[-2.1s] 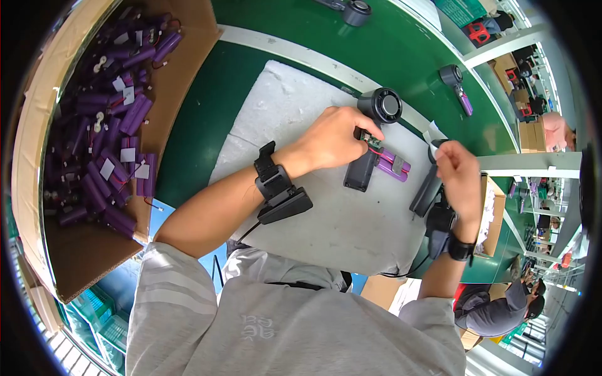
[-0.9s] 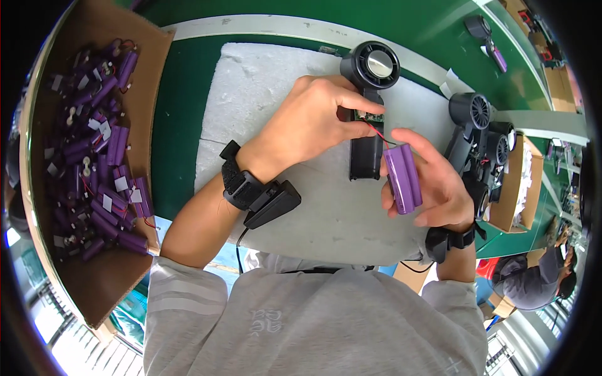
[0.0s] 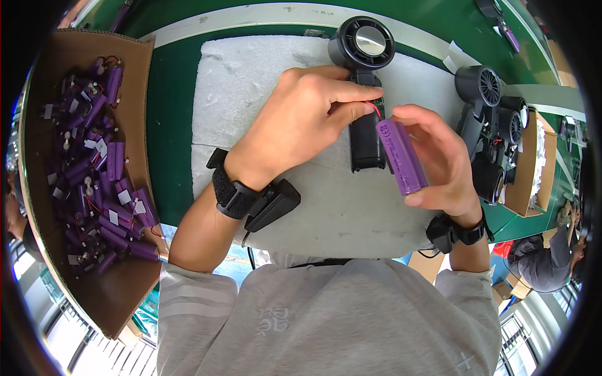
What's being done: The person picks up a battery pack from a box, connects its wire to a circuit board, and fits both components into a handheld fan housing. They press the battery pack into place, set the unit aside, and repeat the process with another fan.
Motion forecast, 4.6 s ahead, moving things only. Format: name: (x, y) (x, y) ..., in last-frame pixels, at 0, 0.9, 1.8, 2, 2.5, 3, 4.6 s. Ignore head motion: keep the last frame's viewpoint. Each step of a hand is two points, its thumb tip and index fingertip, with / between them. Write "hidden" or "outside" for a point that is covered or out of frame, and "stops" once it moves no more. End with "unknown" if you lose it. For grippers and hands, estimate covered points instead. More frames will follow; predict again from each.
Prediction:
black handheld fan housing: (365, 97) (360, 96) (353, 96) (358, 90) (358, 95) (354, 11) (81, 59)
purple battery pack: (402, 157) (371, 143) (363, 137) (364, 135) (364, 143) (360, 45) (99, 71)
black handheld fan housing: outside outside outside outside outside outside (371, 124)
left hand: (363, 108)/(379, 88) (340, 106)/(382, 89) (358, 129)/(380, 95) (356, 136)/(373, 95) (356, 135)/(376, 97) (352, 74)/(353, 40) (385, 113)/(380, 88)
right hand: (400, 202)/(393, 107) (377, 172)/(372, 130) (371, 170)/(377, 143) (373, 167)/(372, 129) (369, 171)/(364, 114) (367, 70)/(364, 24) (240, 132)/(197, 117)

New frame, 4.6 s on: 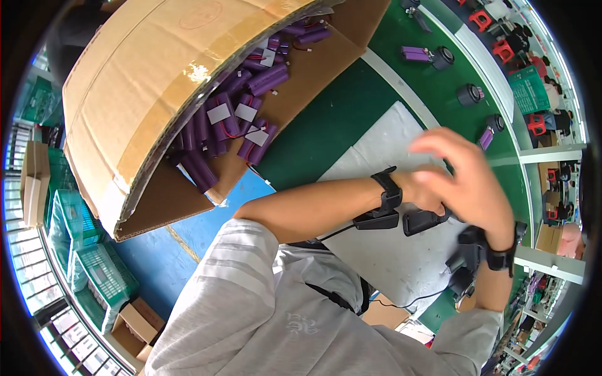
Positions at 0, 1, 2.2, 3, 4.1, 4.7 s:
black handheld fan housing: (431, 217) (451, 209) (452, 220) (464, 221) stops
purple battery pack: (257, 141) (258, 139) (447, 247) (455, 254) (441, 248) (440, 249)
left hand: (436, 216)/(441, 202) (431, 219)/(439, 205) (428, 221)/(433, 217) (422, 221)/(435, 219) (421, 213)/(432, 221) (420, 226)/(432, 227)
right hand: (428, 179)/(419, 152) (282, 172)/(289, 169) (462, 229)/(469, 217) (433, 237)/(448, 242) (423, 234)/(435, 236) (422, 234)/(435, 234)

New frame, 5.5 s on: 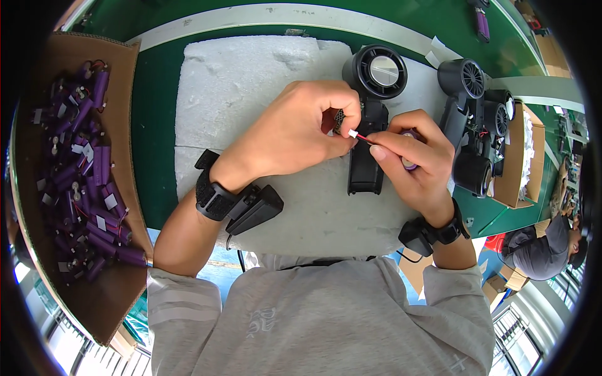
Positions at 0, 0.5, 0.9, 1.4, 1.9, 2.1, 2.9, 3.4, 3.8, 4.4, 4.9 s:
purple battery pack: (409, 153) (403, 152) (402, 151) (403, 150) (407, 141) (404, 144) (405, 138) (405, 138) (400, 136) (411, 132) (408, 135)
small green circuit board: (340, 121) (345, 116) (353, 113) (355, 113) (368, 115) (372, 117) (375, 118) (377, 117) (373, 115) (375, 111) (371, 120)
left hand: (347, 142)/(343, 132) (347, 146)/(354, 120) (345, 141)/(364, 107) (345, 137)/(363, 109) (343, 128)/(380, 102) (345, 125)/(380, 104) (344, 123)/(367, 108) (346, 125)/(368, 111) (343, 127)/(362, 113) (355, 136)/(365, 105) (359, 137)/(362, 110)
right hand: (373, 147)/(373, 136) (368, 144)/(367, 132) (367, 142)/(369, 133) (367, 140)/(370, 132) (378, 135)/(383, 114) (376, 132)/(382, 110) (369, 129)/(387, 110) (371, 129)/(383, 101) (366, 126)/(377, 100) (377, 118)/(386, 105) (379, 125)/(381, 112)

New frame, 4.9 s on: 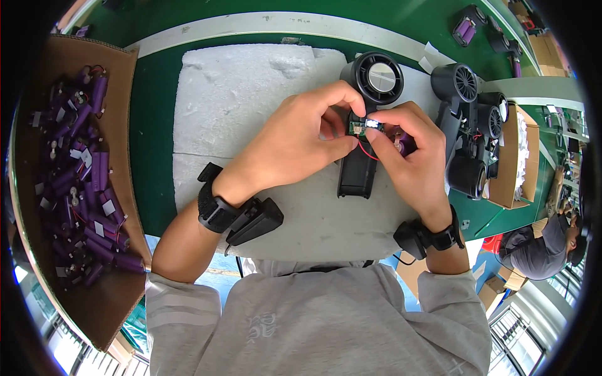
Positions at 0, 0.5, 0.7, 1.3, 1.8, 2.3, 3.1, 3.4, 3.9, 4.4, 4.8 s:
black handheld fan housing: (365, 125) (367, 123) (368, 125) (367, 124) (365, 126) (365, 127) (336, 101) (339, 103) (339, 108) (340, 101) (346, 99)
purple battery pack: (403, 141) (404, 136) (404, 136) (404, 145) (403, 149) (399, 151) (383, 146) stops
black handheld fan housing: hidden hidden hidden hidden hidden outside outside outside outside hidden (524, 53)
small green circuit board: (366, 127) (369, 121) (368, 123) (367, 129) (366, 130) (376, 133) (340, 104) (338, 109) (340, 118) (339, 109) (345, 98)
left hand: (354, 143)/(357, 117) (347, 141)/(351, 116) (346, 141)/(351, 116) (354, 147)/(350, 118) (351, 148)/(352, 121) (356, 135)/(365, 124) (318, 107)/(338, 95) (324, 125)/(345, 102) (318, 136)/(345, 112) (322, 123)/(347, 102) (332, 114)/(353, 95)

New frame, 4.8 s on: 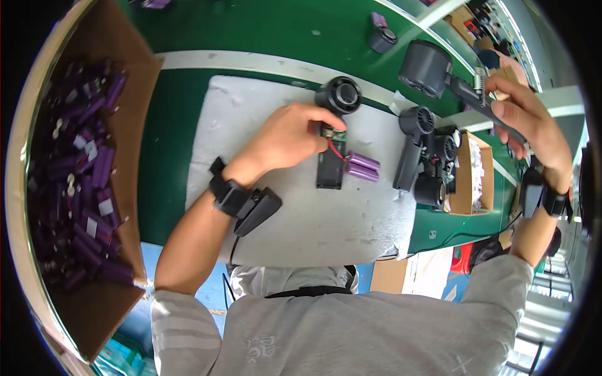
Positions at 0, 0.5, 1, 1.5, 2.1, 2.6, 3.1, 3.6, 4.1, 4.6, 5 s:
black handheld fan housing: (334, 133) (340, 142) (335, 133) (319, 120) (325, 130) stops
purple battery pack: (362, 166) (362, 166) (362, 166) (361, 153) (361, 145) (358, 145) (358, 146) (358, 146) (359, 144) (355, 149) (360, 144)
black handheld fan housing: (459, 89) (197, 81) (174, 109) stops
small green circuit board: (333, 133) (333, 132) (334, 131) (319, 119) (323, 134) stops
white adhesive backing paper: hidden hidden hidden (364, 155) (366, 145) (365, 143) (364, 144) (364, 143) (363, 141) (362, 145) (372, 141)
left hand: (323, 145)/(339, 131) (325, 139)/(329, 119) (328, 141)/(342, 128) (305, 133)/(320, 119) (311, 145)/(328, 130) (313, 142)/(330, 129) stops
right hand: (491, 102)/(482, 94) (202, 101)/(225, 98) (360, 142)/(358, 118) (362, 158)/(352, 142) (371, 144)/(375, 131) (365, 153)/(367, 145) (368, 153)/(369, 146) (368, 154)/(369, 146) (364, 154)/(367, 150) (364, 156)/(368, 152) (382, 144)/(386, 139)

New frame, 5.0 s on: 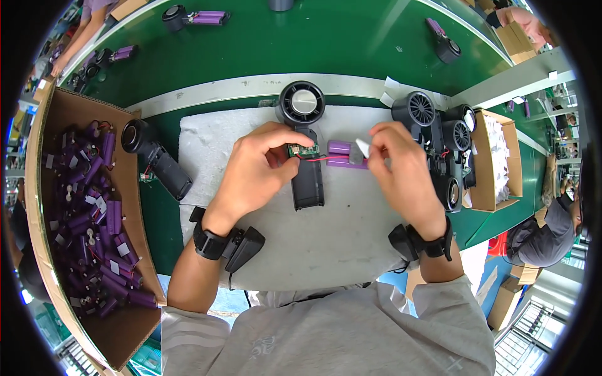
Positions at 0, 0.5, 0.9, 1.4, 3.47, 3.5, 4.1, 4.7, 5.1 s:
purple battery pack: (349, 154) (349, 154) (346, 156) (340, 183) (315, 193) (315, 193) (315, 189) (323, 199) (321, 201)
right hand: (376, 149)/(378, 144) (365, 167)/(362, 137) (347, 172)/(332, 141) (343, 183)/(323, 147) (327, 215)/(313, 177) (328, 215)/(313, 178) (328, 213)/(311, 184) (330, 225)/(323, 192) (334, 226)/(316, 185)

